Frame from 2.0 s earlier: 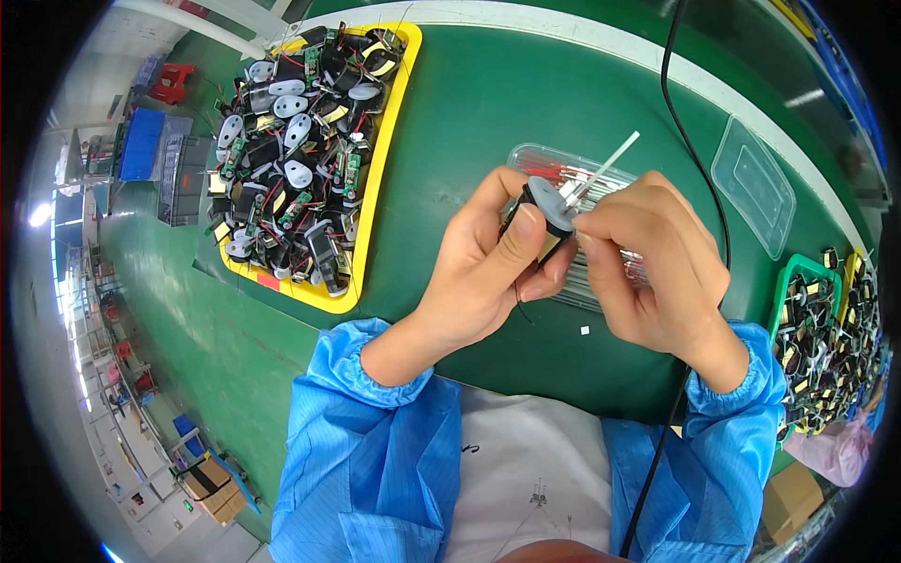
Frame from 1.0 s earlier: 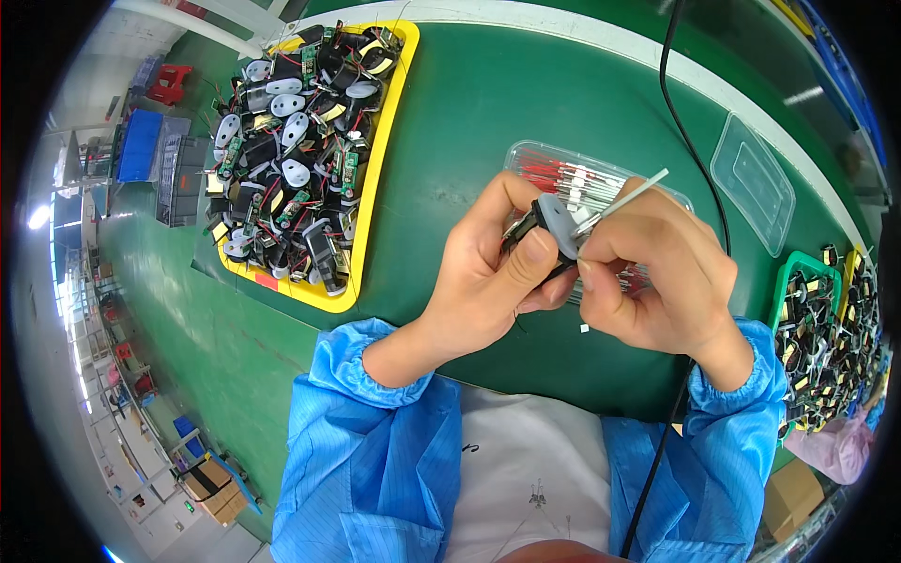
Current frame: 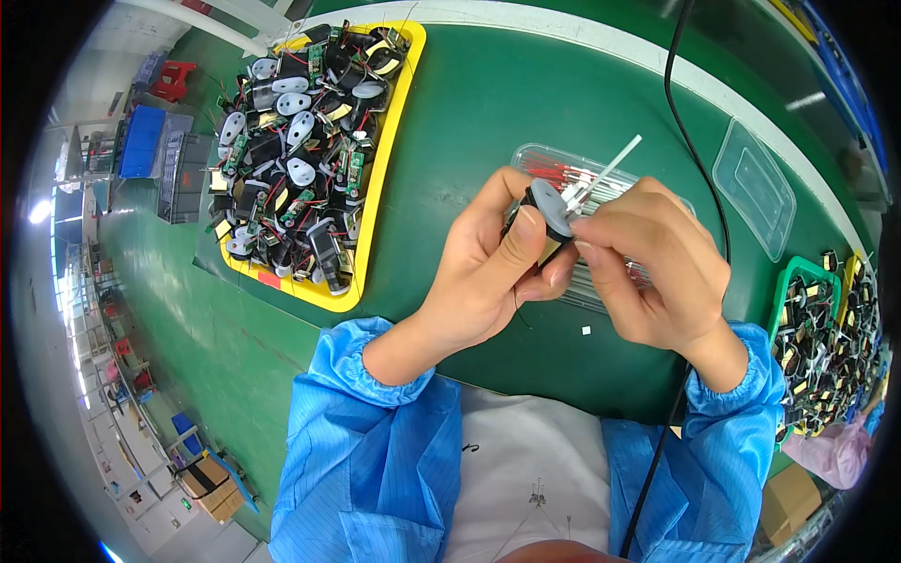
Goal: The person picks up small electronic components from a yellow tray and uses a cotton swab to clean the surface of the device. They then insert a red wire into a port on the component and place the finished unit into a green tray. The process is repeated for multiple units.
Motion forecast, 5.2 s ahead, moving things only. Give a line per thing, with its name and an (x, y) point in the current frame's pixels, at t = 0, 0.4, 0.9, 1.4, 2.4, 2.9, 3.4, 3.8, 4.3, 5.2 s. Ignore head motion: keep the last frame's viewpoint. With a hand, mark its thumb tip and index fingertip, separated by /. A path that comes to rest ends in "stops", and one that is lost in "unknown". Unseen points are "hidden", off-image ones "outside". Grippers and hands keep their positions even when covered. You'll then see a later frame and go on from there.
black battery module with grey cap: (545, 218) (539, 218) (550, 234) (553, 225) (560, 234) (554, 260) (560, 276) (558, 284) (559, 286) (551, 279)
white stick probe with red wires: (601, 176) (609, 188) (613, 191) (604, 174) hidden hidden hidden hidden (607, 329) (628, 328)
left hand: (519, 201)/(556, 213) (545, 211)/(547, 216) (535, 215)/(554, 220) (523, 208)/(553, 204) (541, 209)/(548, 182) (579, 310)/(560, 221) (577, 345)/(557, 262) (566, 382)/(573, 264) (558, 373)/(575, 271) (572, 342)/(587, 241)
right hand: (586, 242)/(594, 223) (587, 246)/(596, 226) (583, 256)/(595, 230) (595, 236)/(599, 219) (593, 243)/(597, 194) (628, 247)/(634, 228) (622, 280)/(634, 270) (610, 295)/(624, 285) (615, 301)/(624, 288) (616, 296)/(628, 261)

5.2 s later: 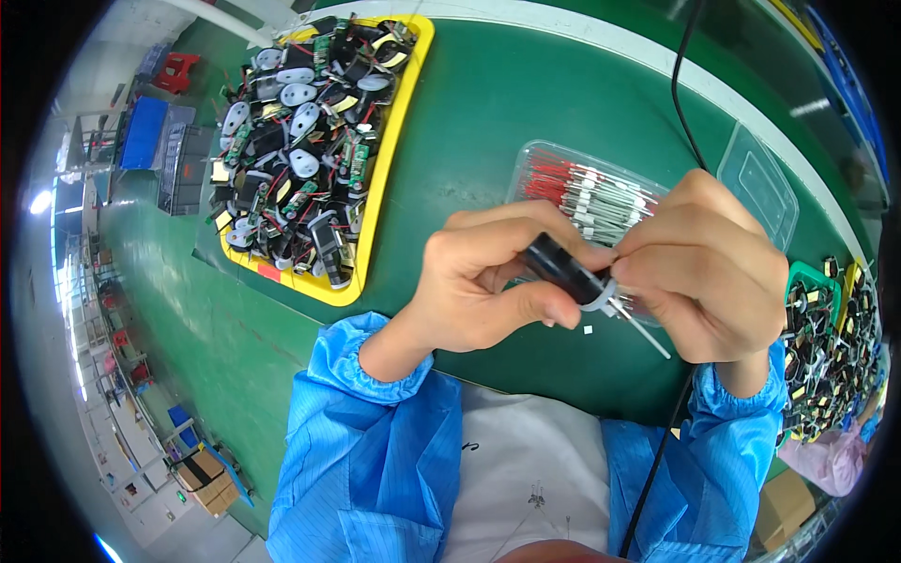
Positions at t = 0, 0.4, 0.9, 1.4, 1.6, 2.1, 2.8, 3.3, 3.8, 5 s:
black battery module with grey cap: (567, 272) (557, 247) (755, 87) (783, 107) (816, 136) (816, 136) (816, 136) (816, 136) (816, 136) hidden
white stick probe with red wires: (636, 325) (741, 165) (763, 103) (828, 165) (828, 165) (828, 165) (828, 165) (828, 165) (828, 165) hidden
black battery module with grey cap: (355, 162) (355, 162) (353, 157) (357, 148) (358, 147) (355, 150) (401, 139) (489, 215) (494, 189) (518, 236)
white stick probe with red wires: hidden hidden hidden hidden hidden hidden (679, 187) (709, 209) (701, 213) (661, 275)
left hand: (579, 339)/(595, 238) (585, 254)/(509, 93) (371, 165)/(337, 165) (370, 152)/(344, 145) (364, 150)/(347, 147) (360, 170)/(339, 165) (406, 142)/(387, 124) (536, 233)/(524, 171) (449, 205)/(515, 125) (549, 293)/(530, 205)
right hand: (624, 294)/(637, 259) (627, 260)/(607, 208) (763, 84)/(759, 71) (751, 85)/(753, 80) (615, 198)/(622, 191) (598, 201)/(608, 200) (653, 188)/(661, 164) (694, 232)/(683, 183) (683, 234)/(678, 184) (637, 285)/(660, 247)

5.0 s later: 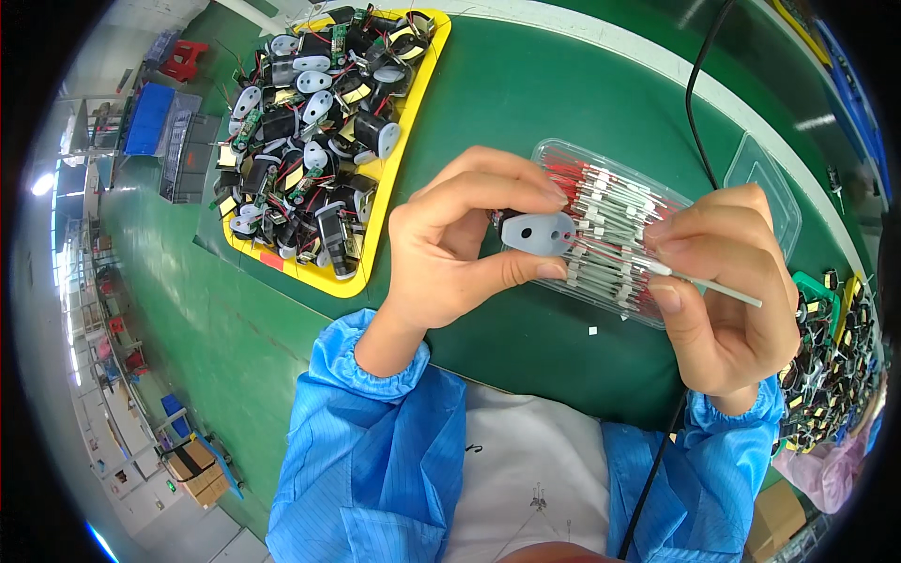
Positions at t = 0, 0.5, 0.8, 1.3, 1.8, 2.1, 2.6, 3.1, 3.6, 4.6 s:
black battery module with grey cap: (534, 232) (534, 234) (535, 233) (538, 232) (535, 229) (536, 232) (537, 231) (548, 247) (552, 232) (552, 243)
white stick probe with red wires: (676, 274) (665, 274) (661, 280) (658, 285) (652, 292) (651, 290) (648, 292) (621, 277) (627, 249) (619, 255)
right hand: (652, 284)/(676, 247) (646, 282)/(668, 249) (642, 282)/(662, 254) (638, 285)/(658, 259) (635, 287)/(653, 265) (630, 287)/(651, 262) (630, 285)/(650, 266) (597, 278)/(613, 250) (601, 258)/(612, 230) (583, 260)/(596, 241)

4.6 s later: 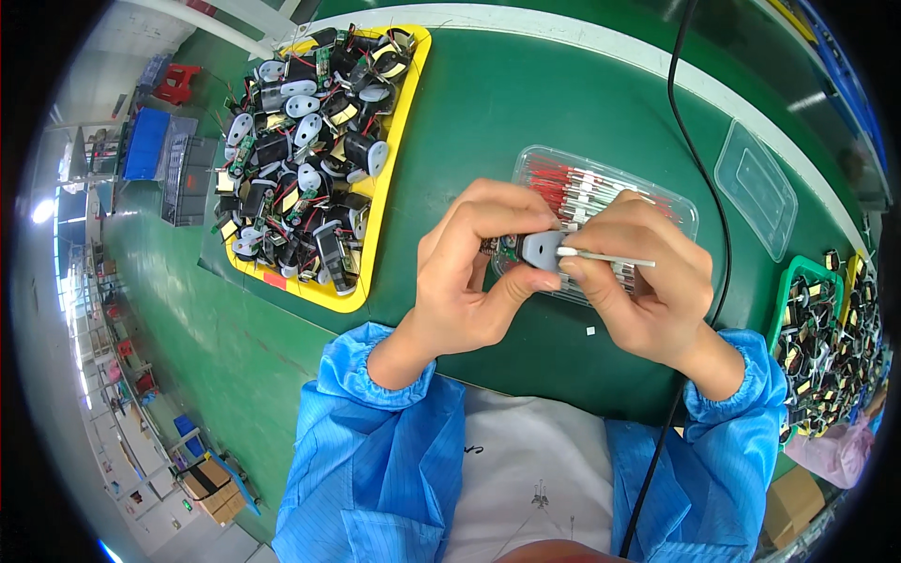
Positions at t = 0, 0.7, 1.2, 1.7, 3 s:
black battery module with grey cap: (535, 249) (540, 231) (539, 250) (540, 241) (542, 230)
white stick probe with red wires: (602, 256) (610, 225) (602, 246) (606, 230) (610, 208)
left hand: (563, 288)/(538, 217) (562, 261)/(543, 202) (567, 281)/(547, 224) (564, 266)/(543, 211) (566, 258)/(543, 204)
right hand: (568, 263)/(578, 244) (583, 236)/(586, 214) (578, 253)/(584, 237) (577, 245)/(583, 231) (581, 232)/(592, 208)

